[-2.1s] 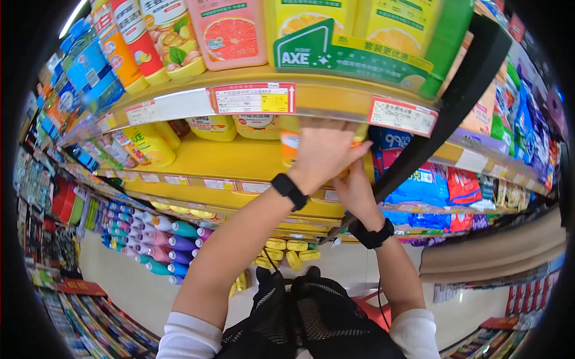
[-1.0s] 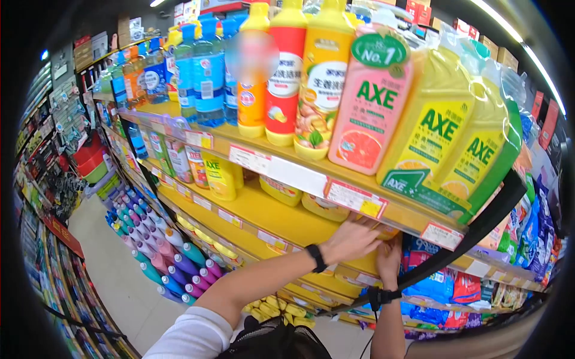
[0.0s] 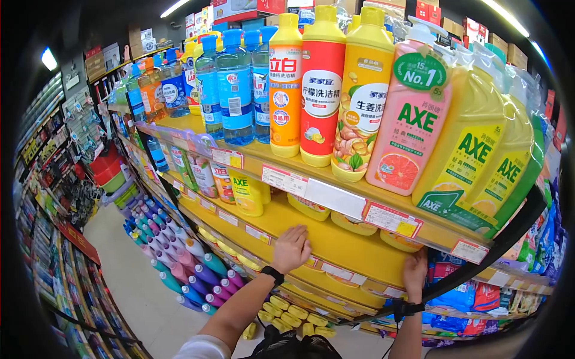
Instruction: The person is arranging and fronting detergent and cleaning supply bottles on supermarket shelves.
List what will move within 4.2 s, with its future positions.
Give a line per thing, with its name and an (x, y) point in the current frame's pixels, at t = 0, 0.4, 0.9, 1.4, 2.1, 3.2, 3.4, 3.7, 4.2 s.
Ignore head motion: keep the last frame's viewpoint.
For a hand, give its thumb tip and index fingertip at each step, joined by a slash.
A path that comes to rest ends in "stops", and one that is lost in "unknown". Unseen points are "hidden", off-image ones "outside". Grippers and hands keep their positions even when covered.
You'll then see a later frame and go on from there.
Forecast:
yellow OMO detergent jug: (309, 207) (309, 207) (309, 207) (309, 207) (309, 207) (313, 210) (314, 211) (315, 212) (304, 218)
left hand: (307, 241)/(305, 233) (308, 241)/(306, 233) (307, 241)/(307, 233) (317, 232)/(312, 214) (327, 193)/(327, 180) (325, 183)/(322, 166) (328, 182)/(325, 165) (336, 188)/(332, 167) (326, 213)/(328, 187)

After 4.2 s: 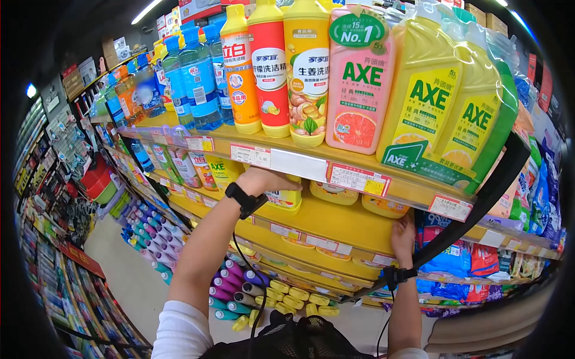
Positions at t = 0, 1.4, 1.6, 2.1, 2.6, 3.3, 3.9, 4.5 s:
yellow Liby detergent jug with orange label: (385, 206) (328, 192) (325, 191) (333, 192) stops
yellow OMO detergent jug: (280, 193) (277, 194) (278, 193) (297, 197) (374, 214) (381, 209) (387, 205) (387, 205)
left hand: (300, 184)/(300, 160) (297, 180)/(292, 159) (297, 180)/(292, 158) (327, 187)/(320, 164) (411, 215)/(412, 195) (423, 197)/(421, 186) (337, 175)/(339, 159) (321, 183)/(325, 167)
right hand: (396, 224)/(402, 213) (337, 206)/(350, 185) (335, 210)/(351, 187) (343, 228)/(358, 208) (377, 238)/(395, 219) (394, 219)/(407, 206) (392, 231)/(402, 221) (390, 233)/(398, 224)

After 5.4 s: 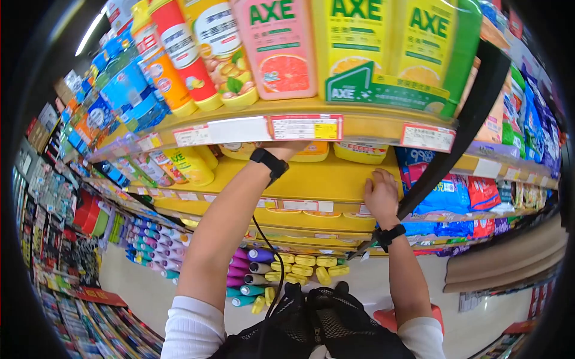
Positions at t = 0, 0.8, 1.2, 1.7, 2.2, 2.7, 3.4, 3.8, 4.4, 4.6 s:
yellow Liby detergent jug with orange label: (310, 152) (310, 152) (310, 152) (310, 152) (310, 152) (310, 152) (269, 147) (261, 150) (251, 153) (251, 153)
yellow OMO detergent jug: (361, 152) (361, 152) (361, 152) (361, 152) (354, 144) (344, 143) (306, 144) (292, 152) stops
yellow detergent jug with red and white label: (240, 150) (240, 150) (238, 153) (226, 168) (217, 172) (220, 169) (223, 167) (268, 163) (365, 156) (361, 152)
left hand: (318, 126)/(311, 122) (240, 127)/(238, 117) (247, 124)/(241, 113) (250, 153)/(239, 124) (250, 162)/(233, 127) (252, 159)/(234, 127) (251, 161)/(235, 129) (307, 165)/(293, 129) (403, 163)/(402, 137) (404, 150)/(400, 133)
right hand: (370, 181)/(375, 174) (370, 182)/(373, 174) (368, 182)/(372, 174) (371, 179)/(377, 165) (374, 141)/(384, 123) (367, 142)/(372, 127) (325, 152)/(334, 131) (350, 183)/(359, 161) (378, 180)/(395, 158) (376, 169)/(394, 148)

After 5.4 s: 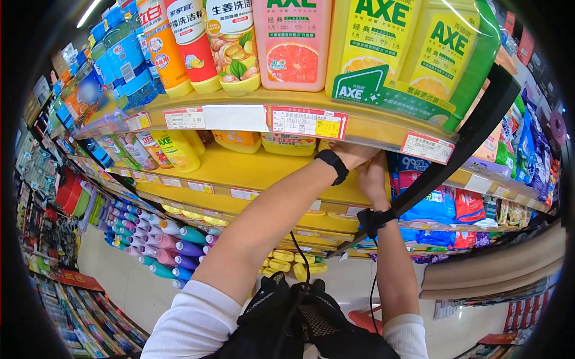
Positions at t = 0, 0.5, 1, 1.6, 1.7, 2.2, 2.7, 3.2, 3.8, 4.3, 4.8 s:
right hand: (361, 162)/(374, 143) (363, 175)/(378, 158) (359, 169)/(382, 154) stops

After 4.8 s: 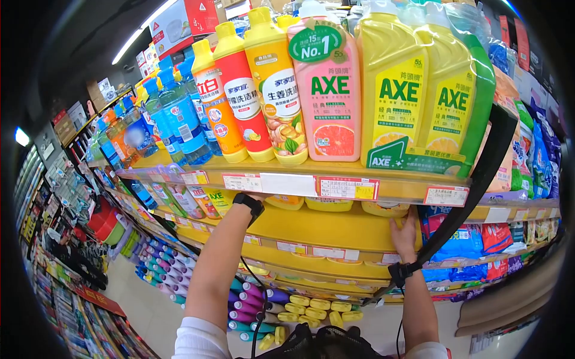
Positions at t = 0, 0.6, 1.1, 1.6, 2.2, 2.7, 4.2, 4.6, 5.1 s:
yellow Liby detergent jug with orange label: (284, 201) (275, 213) (272, 213) (273, 214) (335, 218) (393, 208) (386, 209) stops
yellow OMO detergent jug: (329, 205) (329, 205) (319, 203) (301, 201) (292, 201) stops
yellow detergent jug with red and white label: (385, 209) (385, 208) (367, 206) (333, 204) stops
left hand: (288, 177)/(287, 164) (292, 202)/(289, 179) (290, 208)/(285, 179) (291, 209)/(286, 179) (360, 226)/(364, 187) (417, 204)/(421, 192) (313, 239)/(306, 230) stops
right hand: (393, 221)/(411, 203) (395, 212)/(411, 194) (377, 204)/(385, 190) (344, 203)/(353, 191) (358, 245)/(380, 216) (398, 223)/(417, 202) (397, 226)/(412, 207) stops

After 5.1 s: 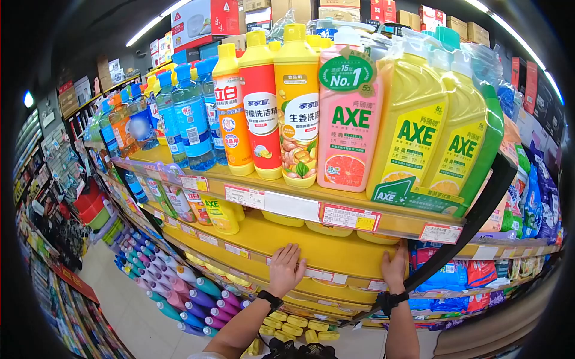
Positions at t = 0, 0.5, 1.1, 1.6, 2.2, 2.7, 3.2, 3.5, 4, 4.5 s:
left hand: (303, 260)/(298, 250) (303, 259)/(298, 250) (304, 259)/(298, 250) (293, 222)/(287, 204) (301, 221)/(300, 206) (294, 211)/(293, 200) (298, 201)/(296, 191) (296, 201)/(294, 188) (293, 196)/(292, 184) (294, 195)/(293, 183)

